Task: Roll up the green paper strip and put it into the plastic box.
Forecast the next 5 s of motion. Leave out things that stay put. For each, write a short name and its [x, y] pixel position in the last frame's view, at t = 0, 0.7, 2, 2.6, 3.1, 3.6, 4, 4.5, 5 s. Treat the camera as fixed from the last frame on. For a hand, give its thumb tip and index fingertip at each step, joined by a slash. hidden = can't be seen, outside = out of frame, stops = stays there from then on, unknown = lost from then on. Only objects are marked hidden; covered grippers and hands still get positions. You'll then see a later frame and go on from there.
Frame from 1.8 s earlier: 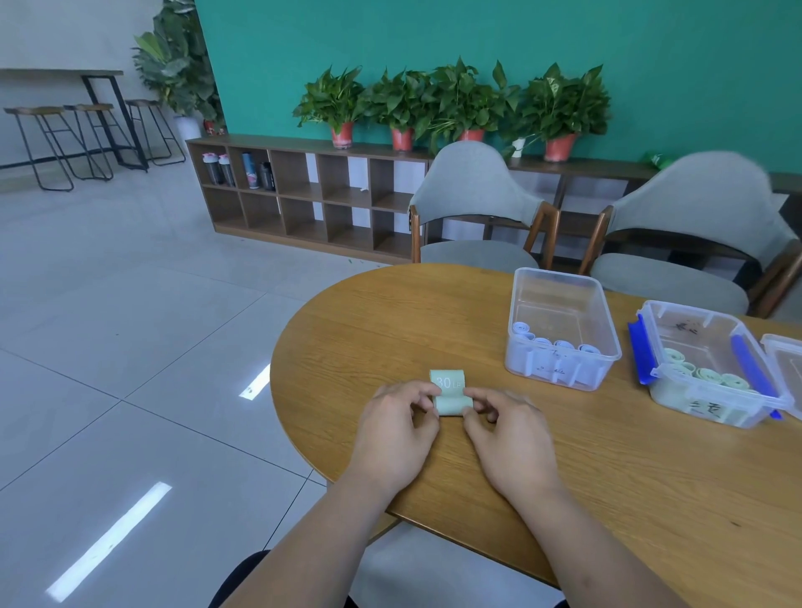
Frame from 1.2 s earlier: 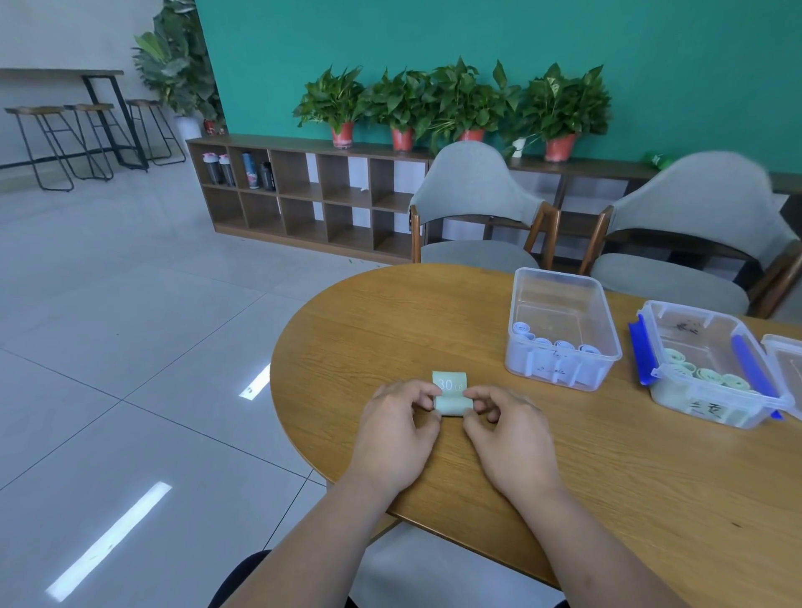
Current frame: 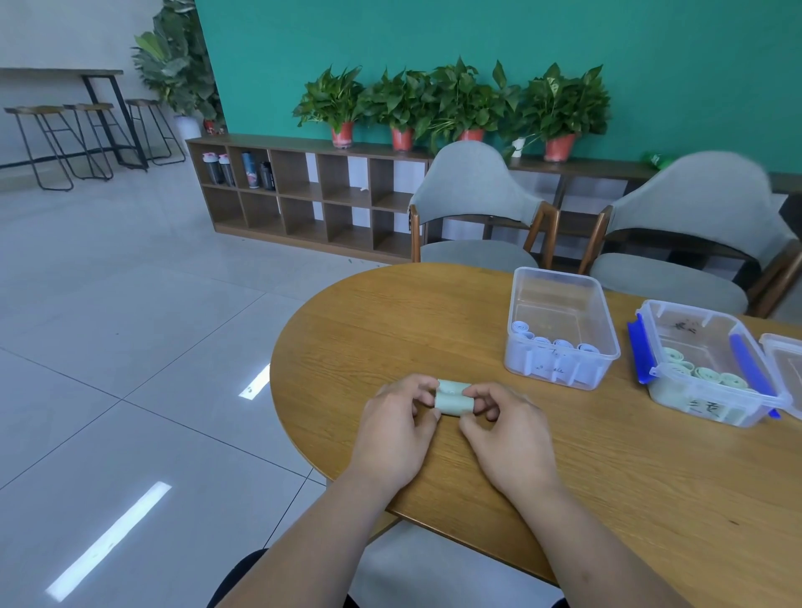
green paper strip: [454, 400] [454, 403] [451, 401] [455, 399] [453, 401] [459, 394] [488, 383] [623, 394] [723, 387]
left hand: [436, 408]/[441, 383] [436, 410]/[442, 390] [443, 407]/[440, 382] [448, 407]/[451, 368] [455, 409]/[453, 392] [452, 390]/[448, 380] [497, 373]/[482, 375] [635, 381]/[614, 384] [724, 369]/[689, 375]
right hand: [466, 418]/[464, 398] [464, 419]/[465, 400] [461, 401]/[462, 388] [457, 405]/[456, 379] [454, 411]/[461, 399] [461, 408]/[472, 374] [491, 398]/[500, 363] [628, 413]/[632, 374] [751, 411]/[748, 370]

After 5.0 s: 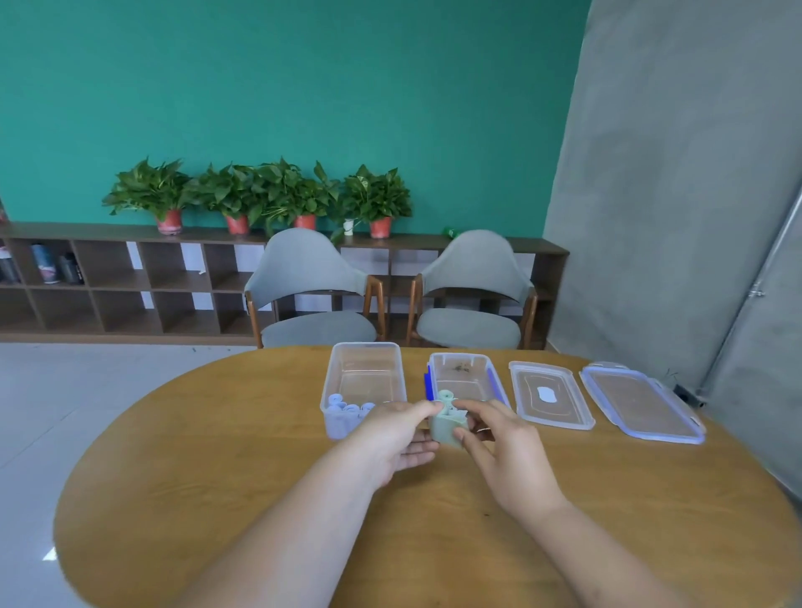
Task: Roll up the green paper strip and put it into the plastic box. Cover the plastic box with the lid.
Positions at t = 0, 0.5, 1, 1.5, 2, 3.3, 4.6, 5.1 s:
green paper strip: [447, 420] [462, 388] [468, 363] [465, 389] [463, 396] [463, 397] hidden hidden
small clear lid with blue label: [549, 395] [549, 395] [549, 395] [549, 395] [549, 395] [549, 395] [549, 394] [536, 360]
left hand: [446, 407]/[435, 415] [465, 369]/[453, 380] [463, 357]/[459, 368] [456, 413]/[455, 374] [458, 419]/[448, 394] [459, 418]/[450, 390] [510, 425]/[506, 385] [513, 400]/[502, 374]
right hand: [462, 433]/[454, 406] [471, 393]/[456, 367] [476, 368]/[464, 348] [479, 392]/[464, 381] [481, 398]/[461, 393] [468, 383]/[453, 388] [533, 417]/[527, 409] [562, 376]/[550, 358]

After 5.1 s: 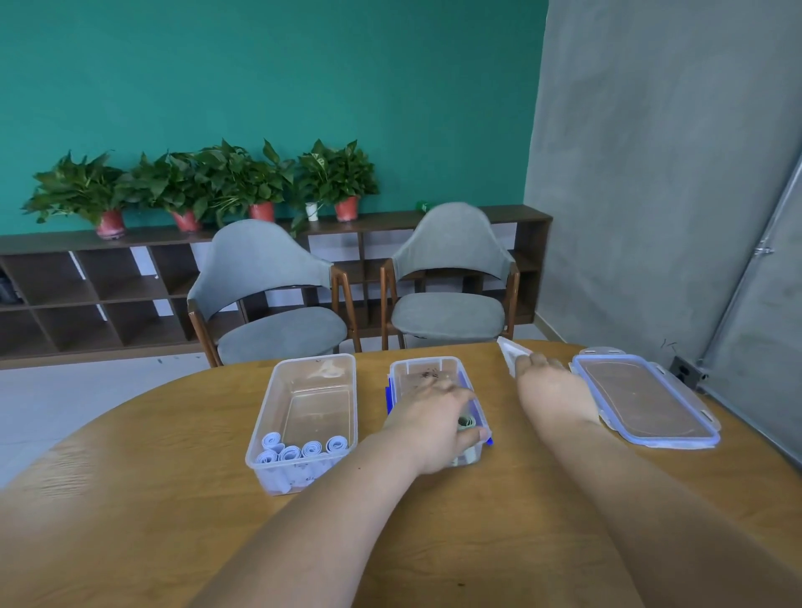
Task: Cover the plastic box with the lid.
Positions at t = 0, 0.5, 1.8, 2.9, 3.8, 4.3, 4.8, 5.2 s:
small clear lid with blue label: [518, 357] [447, 293] [431, 394] [447, 395] stops
clear plastic box with blue latches: [432, 407] [432, 407] [433, 413] [449, 413] stops
left hand: [486, 427]/[473, 390] [424, 363]/[420, 345] [402, 410]/[397, 402] [423, 405]/[412, 420] [425, 405]/[425, 417] stops
right hand: [546, 384]/[532, 361] [480, 320]/[489, 312] [477, 401]/[470, 405] [494, 401]/[495, 383] [493, 398]/[493, 380] [491, 401]/[505, 385] [493, 403]/[502, 405] [495, 402]/[500, 399]

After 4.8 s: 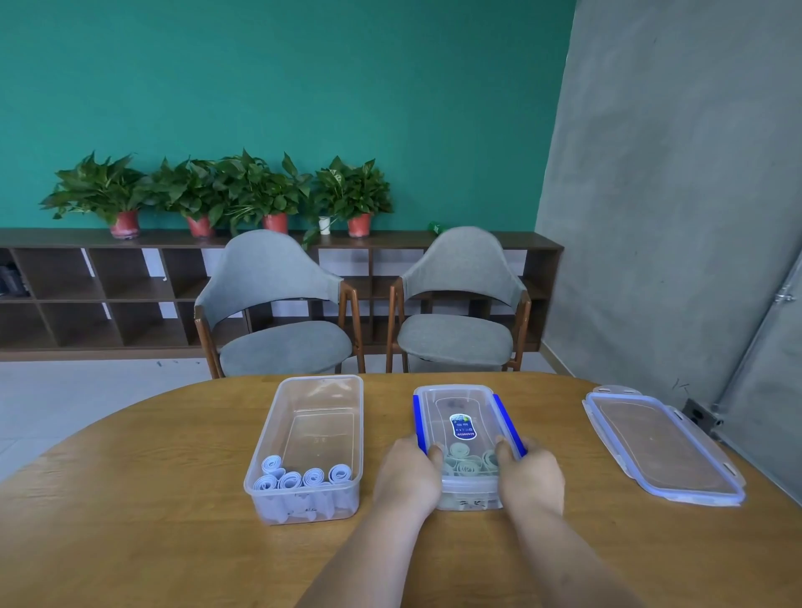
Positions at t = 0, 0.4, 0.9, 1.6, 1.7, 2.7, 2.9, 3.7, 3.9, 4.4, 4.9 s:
large clear lid with pale blue rim: [662, 445] [662, 445] [662, 445] [662, 445] [662, 445] [636, 442] [608, 393] [326, 375] [291, 371] [293, 393] [306, 411]
left hand: [435, 437]/[434, 446] [436, 437]/[433, 446] [435, 437]/[428, 445] [535, 446]/[518, 396] [558, 457]/[545, 412] [563, 478]/[563, 424] [535, 459]/[531, 416] [320, 421]/[307, 390] [275, 427]/[262, 391] [227, 427]/[223, 443] [235, 433]/[227, 411]
right hand: [506, 440]/[514, 442] [509, 439]/[513, 436] [509, 438]/[514, 438] [574, 455]/[584, 440] [589, 461]/[600, 447] [620, 453]/[607, 443] [591, 432]/[569, 412] [343, 407]/[317, 383] [317, 401]/[309, 374] [348, 406]/[340, 396] [350, 420]/[349, 422]

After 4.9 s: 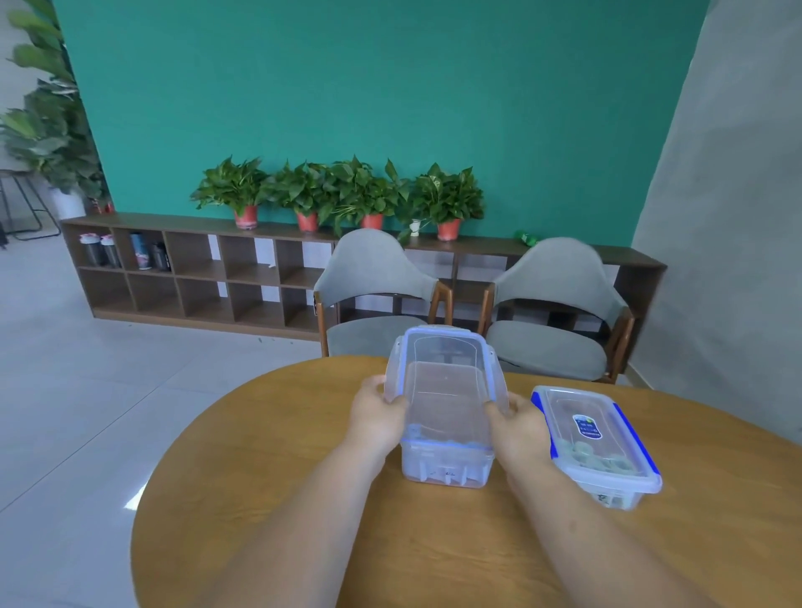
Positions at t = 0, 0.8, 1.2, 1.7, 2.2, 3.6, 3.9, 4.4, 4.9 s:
large clear lid with pale blue rim: [445, 390] [446, 409] stops
left hand: [399, 397]/[391, 378] [406, 399]/[398, 389] [403, 397]/[394, 389] [405, 398]/[397, 392] [402, 399]/[404, 399] [401, 398]/[408, 407] [402, 397]/[410, 405] [403, 396]/[401, 376] [400, 398]/[407, 376]
right hand: [491, 402]/[491, 403] [485, 415]/[496, 408] [487, 410]/[503, 395] [487, 409]/[497, 397] [488, 409]/[497, 397] [487, 403]/[481, 407] [487, 403]/[479, 409] [442, 411]/[468, 387] [436, 452]/[468, 385]

